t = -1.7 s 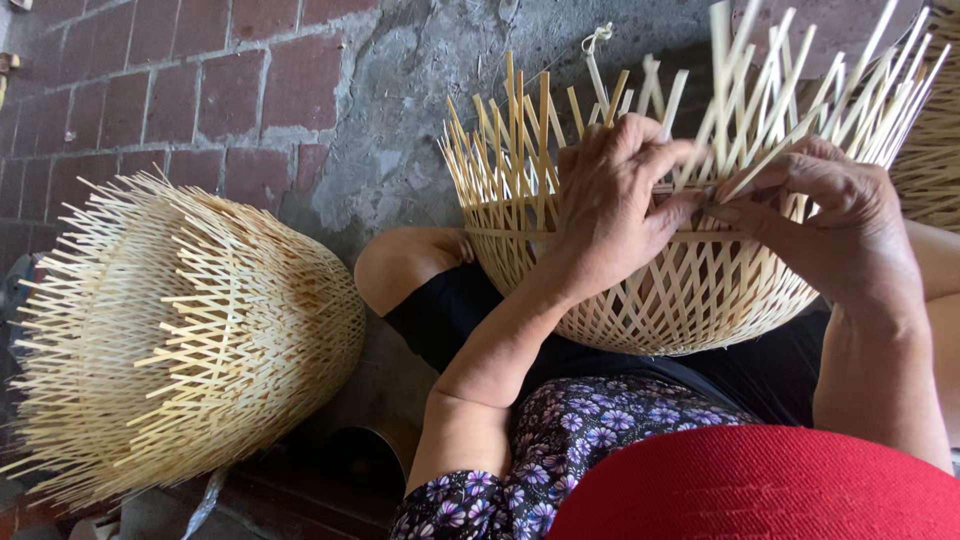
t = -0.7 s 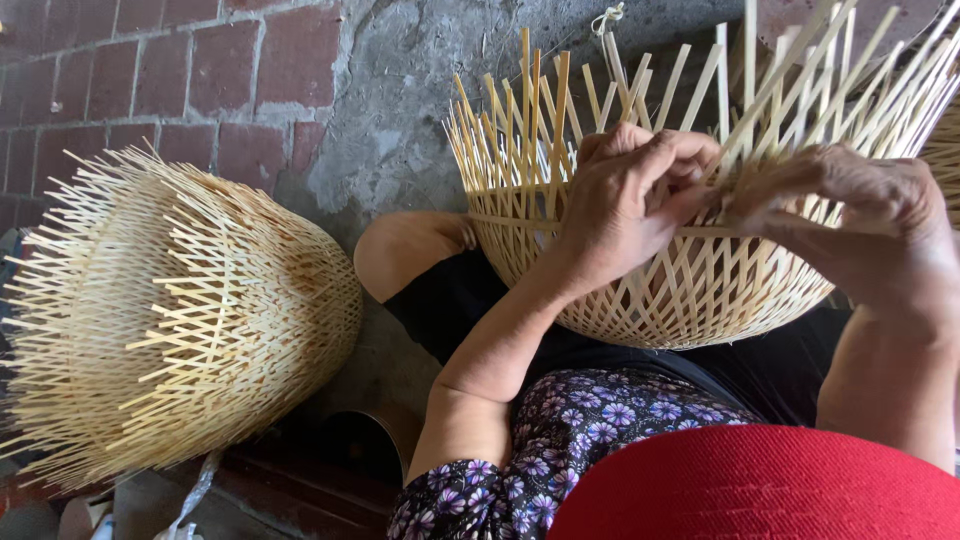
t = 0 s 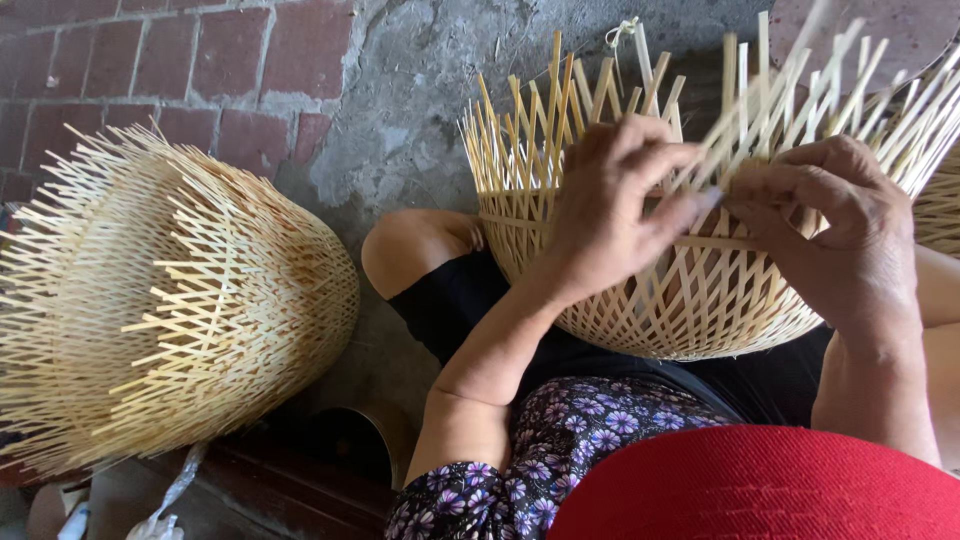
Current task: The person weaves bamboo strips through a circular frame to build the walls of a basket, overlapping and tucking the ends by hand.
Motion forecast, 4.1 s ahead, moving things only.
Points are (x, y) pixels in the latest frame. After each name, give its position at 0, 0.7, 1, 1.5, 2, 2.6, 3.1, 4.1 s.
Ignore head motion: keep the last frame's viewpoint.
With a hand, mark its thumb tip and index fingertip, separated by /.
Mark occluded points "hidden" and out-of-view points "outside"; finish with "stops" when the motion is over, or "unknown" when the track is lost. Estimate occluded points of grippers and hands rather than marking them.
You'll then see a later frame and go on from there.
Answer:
unfinished open-weave bamboo basket: (698, 219) (702, 216) (699, 214) (695, 216) (686, 215) (689, 212) (686, 215) (667, 214)
left hand: (713, 208)/(688, 168) (714, 241)/(712, 206) (716, 208)/(706, 150) (688, 201)/(683, 167) (654, 180)/(629, 133) (661, 214)/(661, 189) (662, 213)/(660, 194) (645, 214)/(625, 178)
right hand: (740, 202)/(747, 188) (712, 213)/(725, 168) (738, 210)/(750, 201) (703, 213)/(709, 181) (690, 196)/(709, 179) (694, 199)/(714, 177) (687, 201)/(690, 163) (658, 194)/(663, 169)

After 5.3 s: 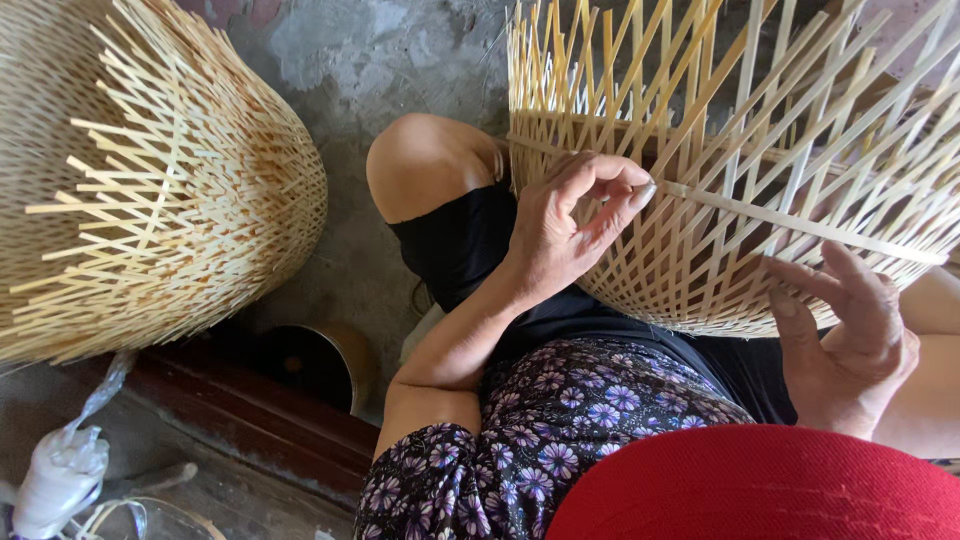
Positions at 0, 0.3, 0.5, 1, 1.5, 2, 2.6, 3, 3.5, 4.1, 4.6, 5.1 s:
unfinished open-weave bamboo basket: (732, 172) (721, 170) (720, 172) (731, 153) (706, 164) (712, 189) (775, 170) (778, 172) (781, 202) (787, 204) (789, 206) (779, 206)
left hand: (644, 196)/(639, 180) (646, 223)/(636, 213) (643, 214)/(636, 203) (501, 70)/(487, 45) (494, 87)/(511, 90) (504, 106)/(499, 97) (703, 184)/(678, 163) (717, 153)/(696, 137) (718, 182)/(701, 169) (816, 207)/(818, 163) (824, 212)/(831, 175) (824, 204)/(828, 179)
right hand: (773, 287)/(826, 263) (703, 282)/(728, 281) (684, 265)/(702, 273) (898, 269)/(956, 256) (952, 239)/(899, 170) (931, 228)/(939, 215) (860, 230)/(872, 237) (850, 223)/(866, 229) (858, 244)/(874, 263) (862, 181)/(889, 157) (846, 201)/(862, 174) (811, 191)/(822, 163)

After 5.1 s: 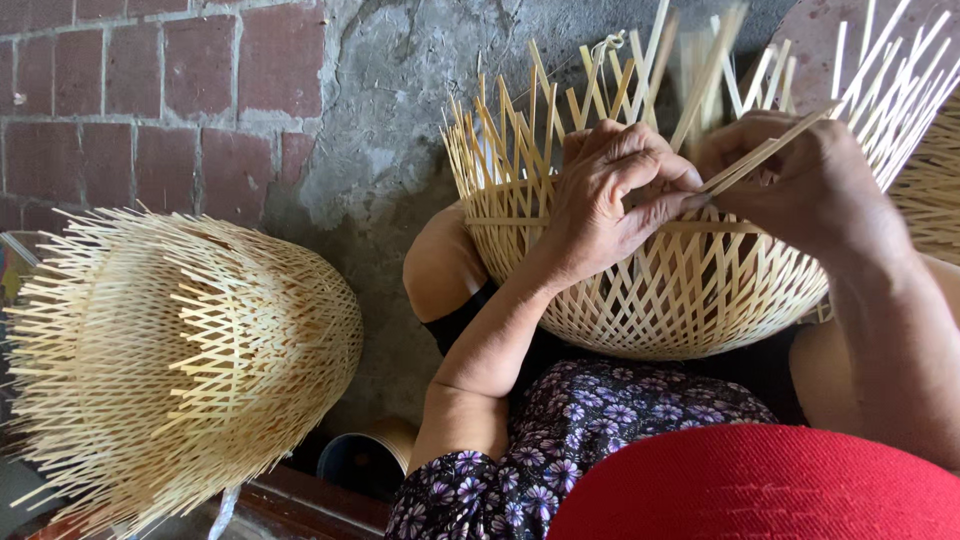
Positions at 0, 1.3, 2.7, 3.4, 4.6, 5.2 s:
unfinished open-weave bamboo basket: (672, 213) (666, 213) (652, 211) (654, 207) (648, 200) (633, 199)
left hand: (697, 204)/(687, 184) (688, 192)/(678, 161) (654, 187)/(635, 120) (634, 198)/(622, 171) (596, 135)/(569, 103) (630, 186)/(612, 172)
right hand: (701, 191)/(703, 165) (699, 189)/(702, 151) (696, 184)/(702, 166) (655, 178)/(666, 141) (665, 161)/(669, 160) (654, 157)/(667, 135)

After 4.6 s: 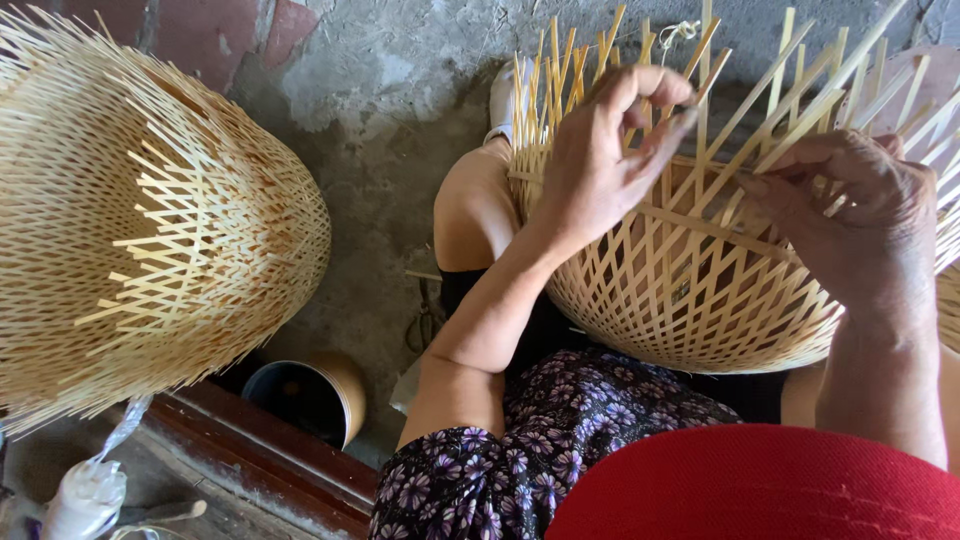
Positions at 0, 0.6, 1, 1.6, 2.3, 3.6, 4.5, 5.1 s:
unfinished open-weave bamboo basket: (727, 213) (717, 207) (724, 207) (717, 207) (704, 206) (713, 207) (736, 215) (747, 217)
left hand: (694, 129)/(686, 82) (719, 193)/(711, 172) (708, 205)/(703, 181) (691, 182)/(673, 72) (690, 195)/(666, 67) (653, 180)/(651, 156) (615, 223)/(585, 102) (622, 217)/(592, 100)
right hand: (763, 178)/(768, 178) (753, 170)/(779, 151) (726, 178)/(738, 157) (718, 170)/(754, 141) (682, 208)/(706, 171) (690, 179)/(717, 135) (883, 293)/(950, 214) (886, 295)/(935, 212)

